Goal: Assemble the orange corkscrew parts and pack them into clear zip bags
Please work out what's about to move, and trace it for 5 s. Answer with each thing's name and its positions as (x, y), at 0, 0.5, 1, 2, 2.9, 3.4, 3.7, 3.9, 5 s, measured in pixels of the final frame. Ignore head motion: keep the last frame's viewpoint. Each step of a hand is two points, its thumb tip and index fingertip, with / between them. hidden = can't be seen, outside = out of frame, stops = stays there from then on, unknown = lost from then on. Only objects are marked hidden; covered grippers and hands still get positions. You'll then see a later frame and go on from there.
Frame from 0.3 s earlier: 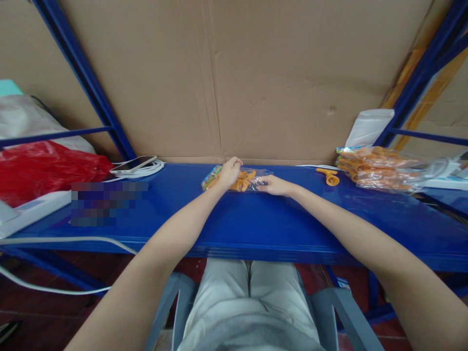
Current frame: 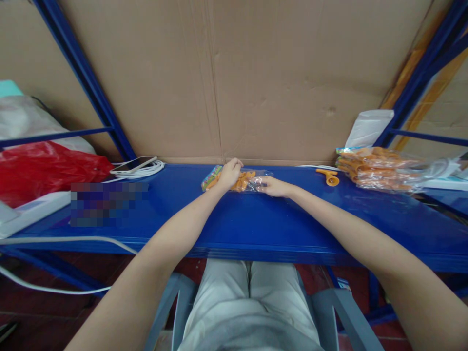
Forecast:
orange horn-shaped plastic part: (330, 176) (330, 176) (330, 176) (330, 176) (330, 176) (330, 176) (327, 176) (319, 178) (280, 179)
left hand: (238, 165)/(242, 167) (239, 166)/(243, 167) (239, 167)/(245, 170) (243, 176)/(247, 176) stops

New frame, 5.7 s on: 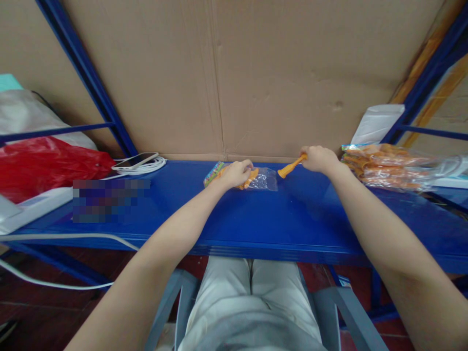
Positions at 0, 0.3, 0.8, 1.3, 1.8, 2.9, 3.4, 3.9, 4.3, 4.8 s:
orange horn-shaped plastic part: (291, 167) (295, 161) (281, 161) hidden hidden hidden hidden hidden hidden hidden
left hand: (248, 169)/(251, 168) (265, 174)/(275, 176) (271, 167)/(269, 170) (266, 160)/(266, 167) (243, 155)/(247, 156) (241, 167)/(242, 169) (246, 169)/(246, 171) (246, 168)/(246, 169) (248, 172)/(247, 171) (257, 179)/(256, 184)
right hand: (302, 161)/(299, 157) (301, 154)/(299, 149) (285, 162)/(278, 157) (262, 171)/(262, 167) (252, 180)/(253, 176) (258, 185)/(259, 184) (254, 184)/(257, 188) (253, 183)/(255, 187) (259, 178)/(259, 183) (273, 177)/(273, 181)

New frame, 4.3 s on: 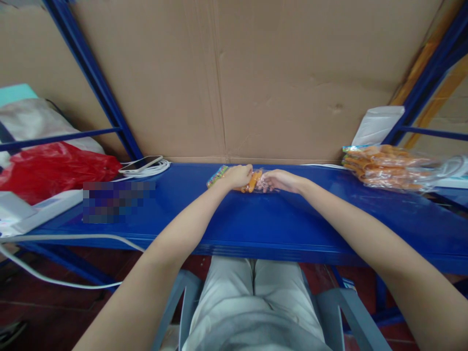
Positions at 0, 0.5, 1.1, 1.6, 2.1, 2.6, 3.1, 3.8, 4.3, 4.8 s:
clear bag of orange plastic parts: (243, 180) (246, 185) (257, 185) (264, 191) stops
left hand: (250, 173)/(249, 173) (259, 181)/(258, 185) (260, 175)/(263, 176) (251, 172)/(247, 170) (249, 174)/(250, 176) (252, 176)/(248, 179) (246, 173)/(246, 171) (247, 172)/(242, 170) (246, 175)/(245, 170) (243, 175)/(246, 173)
right hand: (261, 179)/(260, 185) (274, 179)/(274, 182) (283, 168)/(283, 174) (284, 167)/(283, 169) (282, 171)/(281, 171) (282, 170)/(283, 171) (282, 170)/(283, 171) (277, 174)/(279, 173) (282, 176)/(279, 172) (283, 175)/(281, 174)

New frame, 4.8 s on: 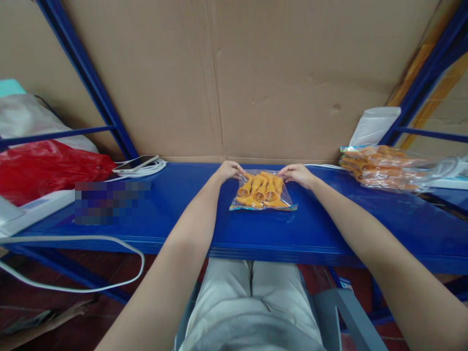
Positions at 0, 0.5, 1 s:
left hand: (241, 175)/(243, 173) (256, 163)/(265, 163) (274, 181)/(279, 177)

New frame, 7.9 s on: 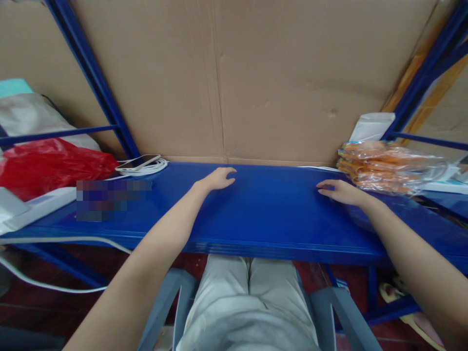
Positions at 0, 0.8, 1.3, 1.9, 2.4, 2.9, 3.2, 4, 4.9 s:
clear bag of orange plastic parts: (374, 152) (374, 152) (370, 151) (372, 141) (348, 113) (252, 165) (248, 174) (255, 177) (256, 176)
left hand: (234, 179)/(236, 171) (235, 178)/(239, 179) (237, 180)/(242, 181) (240, 181)/(244, 182) (241, 181)/(245, 182) (235, 175)/(241, 157) (235, 180)/(243, 176) (242, 183)/(244, 178) (241, 183)/(245, 179)
right hand: (318, 190)/(314, 190) (349, 153)/(356, 139) (345, 149)/(358, 147) (384, 142)/(383, 137) (379, 102)/(372, 103) (268, 150)/(263, 152) (258, 172)/(257, 171) (276, 169)/(274, 171) (283, 171)/(282, 170)

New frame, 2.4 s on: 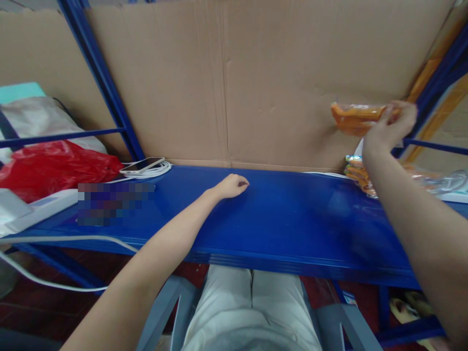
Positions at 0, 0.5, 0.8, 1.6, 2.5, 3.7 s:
clear bag of orange plastic parts: (360, 118) (258, 171) (254, 179) (260, 183) (261, 182) (263, 186)
left hand: (245, 186)/(249, 187) (240, 180)/(245, 162) (239, 185)/(248, 181) (246, 188)/(248, 183) stops
right hand: (392, 107)/(383, 108) (274, 155)/(269, 157) (263, 177)/(262, 176) (281, 174)/(279, 177) (289, 177)/(288, 175) (286, 182)/(284, 176)

